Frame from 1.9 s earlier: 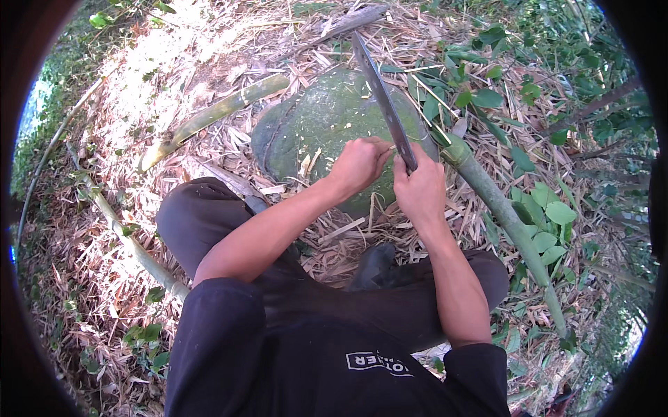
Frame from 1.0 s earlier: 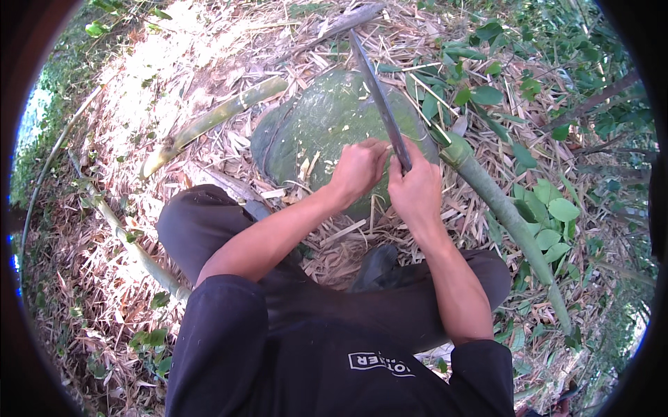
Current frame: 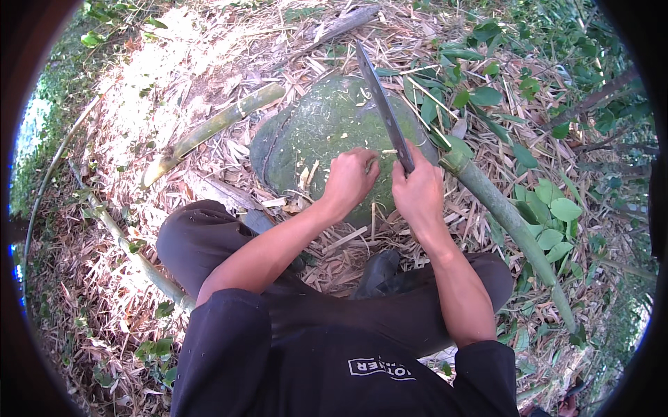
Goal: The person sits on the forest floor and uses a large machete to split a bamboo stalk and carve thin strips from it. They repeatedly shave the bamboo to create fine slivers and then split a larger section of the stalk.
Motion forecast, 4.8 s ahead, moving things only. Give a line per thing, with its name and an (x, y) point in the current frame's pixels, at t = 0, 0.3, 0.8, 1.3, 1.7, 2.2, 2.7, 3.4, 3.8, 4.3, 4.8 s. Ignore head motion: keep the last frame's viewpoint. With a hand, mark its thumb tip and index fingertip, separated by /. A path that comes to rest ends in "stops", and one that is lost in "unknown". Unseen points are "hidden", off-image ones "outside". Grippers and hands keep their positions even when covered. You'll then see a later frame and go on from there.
machete with holes in the blade: (387, 115) (382, 118) (380, 119) (376, 125) (368, 133) (340, 158) (327, 175) (305, 173) (312, 153) (321, 155) (378, 160)
thin bamboo strip: (382, 153) (384, 151) (384, 151) (387, 160) (384, 159) (386, 141) (380, 143) (358, 132) (363, 151) (367, 156) (416, 170)
left hand: (376, 162)/(377, 153) (377, 158)/(375, 150) (385, 159)/(382, 147) (384, 166)/(382, 157) (381, 170)/(378, 163) (369, 191)/(375, 202) (362, 181)/(351, 224) (341, 173)/(344, 215) (331, 196)/(345, 224) (340, 179)/(355, 211) (378, 196)/(392, 225)
right hand: (400, 163)/(407, 143) (395, 163)/(403, 142) (392, 162)/(398, 143) (390, 168)/(398, 147) (384, 173)/(395, 150) (378, 166)/(400, 134) (371, 171)/(396, 139) (364, 149)/(378, 109) (371, 134)/(389, 87) (403, 136)/(410, 91) (431, 129)/(464, 95)

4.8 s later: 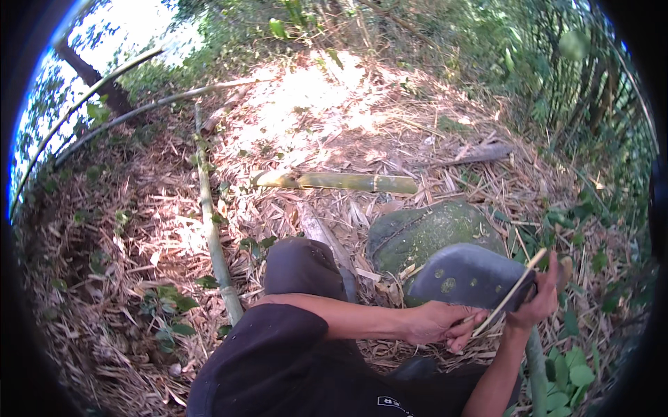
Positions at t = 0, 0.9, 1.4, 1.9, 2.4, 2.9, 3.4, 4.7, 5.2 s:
machete with holes in the blade: (485, 279) (507, 257) (498, 272) (496, 282) (485, 286) (483, 282) (508, 295) (464, 291) (454, 292)
thin bamboo strip: (509, 294) hidden hidden hidden (440, 307) hidden hidden hidden hidden
left hand: (479, 302)/(477, 324) (448, 285)/(445, 295) (445, 281)/(444, 288) (439, 284)/(438, 297) (440, 308)/(441, 315) (438, 295)/(435, 298) (414, 274)/(417, 264) (446, 298)/(447, 306) (443, 308)/(448, 314)
right hand: (526, 272)/(554, 256) (509, 276)/(546, 257) (496, 279)/(526, 258) (486, 293)/(522, 271) (497, 303)/(524, 278) (490, 292)/(507, 270) (476, 287)/(502, 271) (477, 304)/(500, 283) (468, 308)/(490, 285)

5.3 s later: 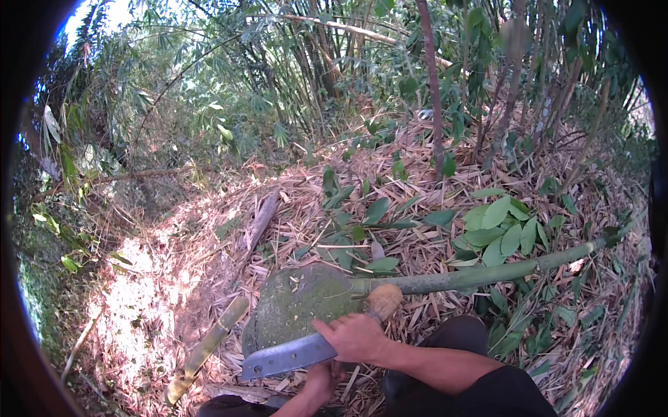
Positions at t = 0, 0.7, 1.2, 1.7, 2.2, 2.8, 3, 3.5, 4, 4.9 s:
machete with holes in the blade: (305, 351) (319, 325) (337, 335) (340, 330) (339, 329) (324, 327) (322, 324) (284, 303) (279, 340) (294, 347)
thin bamboo strip: hidden hidden (344, 361) (342, 355) (338, 352) hidden hidden hidden (279, 302) (302, 309)
left hand: (332, 357)/(338, 356) (344, 364)/(347, 371) (349, 365)/(353, 368) (346, 362)/(350, 364) (341, 362)/(346, 365) (309, 353)/(313, 358) (305, 349)/(307, 354) (291, 337)/(296, 342) (286, 343)/(296, 354) (299, 349)/(307, 362)
right hand: (331, 347)/(320, 322) (337, 358)/(335, 332) (330, 348)/(334, 322) (332, 342)/(337, 321) (330, 340)/(337, 320) (319, 335)/(321, 341) (318, 335)/(317, 337) (311, 327)/(320, 319) (321, 325)/(334, 310) (336, 314)/(340, 311)

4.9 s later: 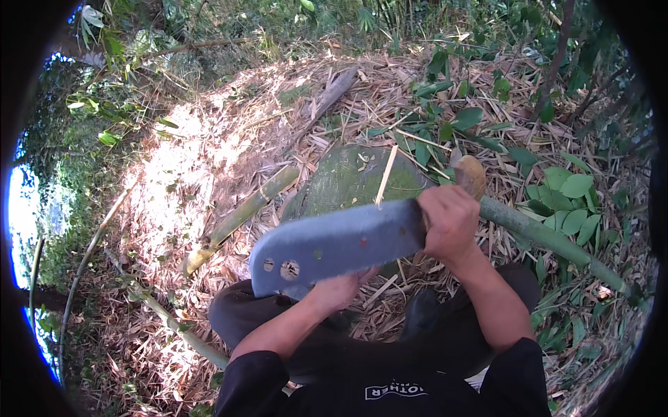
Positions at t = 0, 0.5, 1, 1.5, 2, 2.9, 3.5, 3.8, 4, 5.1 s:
machete with holes in the blade: (357, 238) (366, 219) (568, 131) (490, 97) (360, 188) (382, 147) (382, 150) (381, 151) stops
thin bamboo strip: (381, 193) (399, 183) (129, 296) hidden hidden hidden hidden hidden hidden hidden
thick split bamboo section: (238, 216) (238, 216) (238, 216) (238, 216) (238, 216) (206, 212) (222, 210) (221, 209) (223, 208) (227, 215)
left hand: (361, 242)/(364, 259) (366, 244)/(379, 260) (160, 295)/(161, 257) (333, 175)/(331, 144) (244, 263)/(249, 264) (242, 218)/(235, 216) (258, 199)/(251, 201) (258, 197)/(252, 200) (259, 195)/(253, 199) (261, 198)/(261, 206)
right hand: (420, 212)/(428, 209) (426, 197)/(447, 197) (516, 153)/(514, 165) (465, 162)/(469, 169) (384, 214)/(393, 206) (395, 171)/(399, 162) (392, 172)/(395, 167) (393, 173)/(394, 167) (392, 173)/(393, 168) (387, 169)/(389, 166)

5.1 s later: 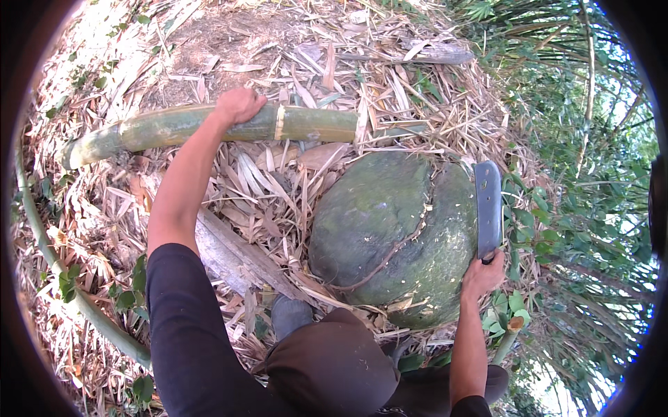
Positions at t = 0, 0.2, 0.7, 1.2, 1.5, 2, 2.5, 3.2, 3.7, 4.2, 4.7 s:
machete with holes in the blade: (488, 220) (486, 216) (479, 206) (471, 210) (518, 242) (539, 233) (543, 261) hidden hidden hidden hidden
thick split bamboo section: (212, 124) (210, 131) (218, 94) hidden hidden hidden hidden hidden hidden hidden hidden
left hand: (264, 96)/(250, 105) (271, 106)/(252, 112) (284, 49)/(255, 70) unknown
right hand: (489, 253)/(491, 251) (483, 254)/(490, 249) (478, 248)/(488, 240) (470, 243)/(478, 239) (502, 278)/(497, 271) (514, 268)/(507, 258) (505, 298)/(496, 293) unknown

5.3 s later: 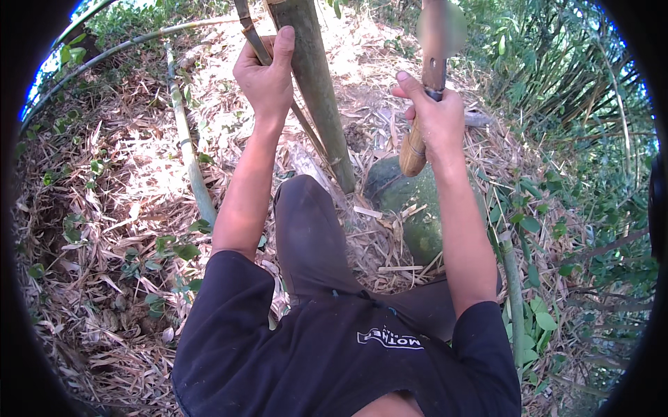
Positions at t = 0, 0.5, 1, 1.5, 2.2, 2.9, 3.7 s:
machete with holes in the blade: (434, 63) (385, 22) outside outside (420, 135) (401, 215) (392, 243)
thick split bamboo section: (306, 63) (307, 53) (309, 19) (307, 29) (284, 50) (261, 61) (220, 109)
left hand: (288, 30)/(285, 45) (306, 34)/(304, 50) (275, 89)/(276, 58) unknown
right hand: (398, 79)/(403, 97) (331, 53)/(369, 72) (328, 39)/(345, 30) (345, 38)/(369, 36) (418, 170)/(416, 178) (396, 237)/(392, 244) (380, 250)/(377, 254)

